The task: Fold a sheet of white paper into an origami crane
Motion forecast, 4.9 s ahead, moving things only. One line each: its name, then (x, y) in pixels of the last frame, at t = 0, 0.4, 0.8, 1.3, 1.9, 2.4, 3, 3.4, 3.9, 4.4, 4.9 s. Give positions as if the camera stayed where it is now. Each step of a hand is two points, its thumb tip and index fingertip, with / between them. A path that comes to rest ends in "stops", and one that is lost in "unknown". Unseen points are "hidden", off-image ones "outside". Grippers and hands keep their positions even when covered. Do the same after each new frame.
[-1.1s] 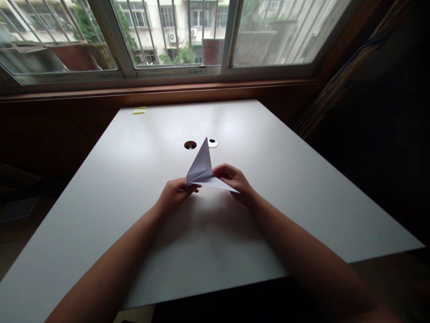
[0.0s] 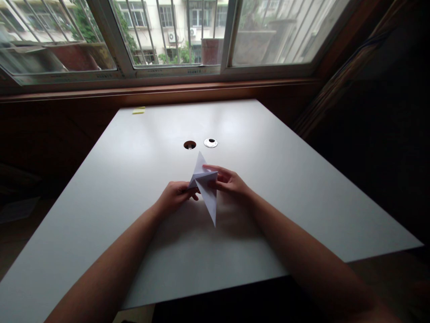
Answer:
folded white origami paper: (205, 182) (204, 187) (202, 187) (203, 175) (199, 183) (193, 175) (198, 188) (199, 190) (198, 187) (200, 183) (200, 177)
left hand: (198, 189)/(199, 195) (197, 190)/(198, 195) (195, 188)/(198, 192) (196, 189)/(196, 187) (192, 183)/(192, 185) (187, 177)/(187, 180) (198, 188)/(200, 187) (198, 189)/(200, 188) (194, 181)/(196, 188) (191, 177)/(196, 178) (191, 180)/(190, 171)
right hand: (211, 185)/(204, 167) (210, 187)/(202, 176) (210, 188)/(202, 177) (213, 180)/(211, 177) (208, 191)/(206, 187) (209, 185)/(206, 174) (205, 187)/(207, 190) (204, 190)/(209, 193) (207, 183)/(209, 187) (208, 179)/(210, 183) (212, 178)/(210, 168)

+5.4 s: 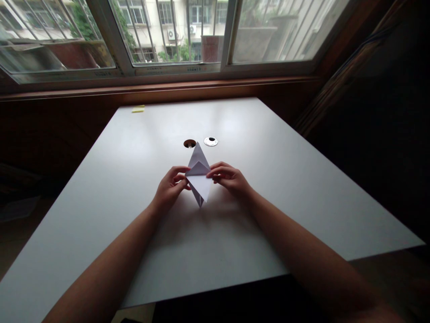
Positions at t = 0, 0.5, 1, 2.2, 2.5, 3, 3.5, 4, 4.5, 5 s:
folded white origami paper: (199, 175) (200, 177) (201, 180) (196, 191) (197, 189) (200, 183) (200, 181) (204, 182) stops
left hand: (190, 180)/(189, 171) (189, 178)/(189, 171) (190, 176)/(190, 170) (191, 182)/(194, 179) (194, 184)/(196, 183) (197, 194)/(197, 193) (195, 188)/(195, 190) (197, 195)/(199, 196) (198, 206)/(207, 206) (200, 199)/(198, 200)
right hand: (213, 177)/(209, 178) (213, 174)/(210, 173) (211, 176)/(212, 164) (206, 198)/(199, 193) (206, 197)/(201, 192) (210, 189)/(205, 187) (208, 187)/(204, 186) (211, 184)/(211, 185) (213, 182)/(215, 183) (211, 186)/(213, 186)

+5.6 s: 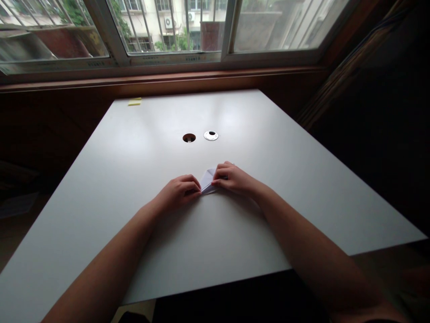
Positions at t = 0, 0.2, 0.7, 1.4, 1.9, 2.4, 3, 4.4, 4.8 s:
left hand: (200, 193)/(200, 195) (201, 195)/(201, 196) (200, 193)/(199, 194) (202, 198)/(208, 199) (203, 201)/(201, 196) (193, 183)/(193, 185) (194, 188)/(193, 189) (205, 199)/(214, 194) (206, 197)/(213, 189)
right hand: (212, 183)/(214, 184) (211, 182)/(214, 183) (211, 180)/(217, 182) (214, 177)/(218, 178) (212, 178)/(216, 179) (213, 179)/(216, 180) (214, 175)/(218, 177) (215, 179)/(220, 180) (215, 173)/(218, 171)

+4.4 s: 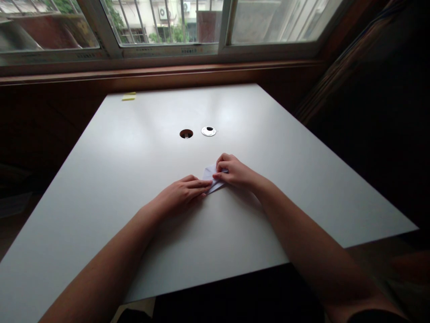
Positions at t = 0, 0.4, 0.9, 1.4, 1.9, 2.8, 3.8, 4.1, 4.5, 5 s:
folded white origami paper: (212, 179) (212, 174) (208, 171) (212, 177) stops
left hand: (204, 196)/(214, 190) (205, 194)/(212, 186) (209, 195)/(214, 186) (208, 203)/(221, 200) (208, 204)/(222, 203) (206, 204)/(224, 206) (206, 208)/(224, 202) (212, 206)/(216, 202) (207, 199)/(210, 199) (204, 190)/(213, 184)
right hand: (214, 175)/(219, 176) (214, 169)/(217, 167) (212, 168)/(214, 169) (214, 173)/(215, 174) (215, 173)/(216, 174) (215, 172)/(216, 174) (215, 172)/(216, 173) (215, 173)/(217, 175) stops

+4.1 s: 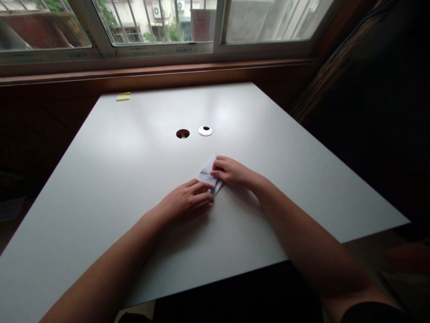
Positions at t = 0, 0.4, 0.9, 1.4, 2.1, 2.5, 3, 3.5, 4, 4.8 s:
left hand: (209, 206)/(214, 202) (204, 200)/(207, 200) (201, 190)/(210, 184) (202, 193)/(210, 186) (213, 203)/(216, 190) (214, 205)/(216, 191) (214, 207)/(219, 193) (212, 205)/(220, 195) (207, 209)/(221, 203) (206, 206)/(220, 202)

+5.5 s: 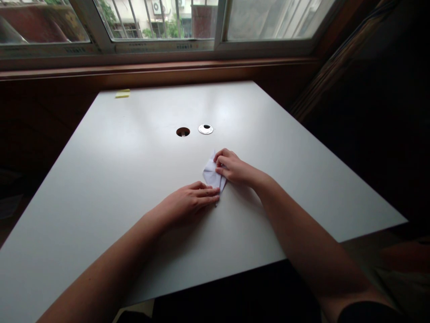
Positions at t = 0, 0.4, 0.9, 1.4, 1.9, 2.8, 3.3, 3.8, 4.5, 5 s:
left hand: (208, 206)/(222, 201) (208, 206)/(222, 203) (209, 208)/(222, 204) (206, 213)/(220, 210) (202, 210)/(222, 203) (209, 207)/(221, 202) (207, 210)/(221, 207) (208, 209)/(221, 202) (211, 208)/(223, 197) (211, 202)/(219, 190)
right hand: (218, 169)/(217, 170) (218, 170)/(217, 169) (217, 170)/(217, 169) (217, 170)/(217, 169) (217, 170)/(216, 169) (218, 169)/(217, 169) (219, 169)/(217, 169) (217, 169)/(217, 169) (217, 169)/(217, 168) (215, 172)/(214, 160)

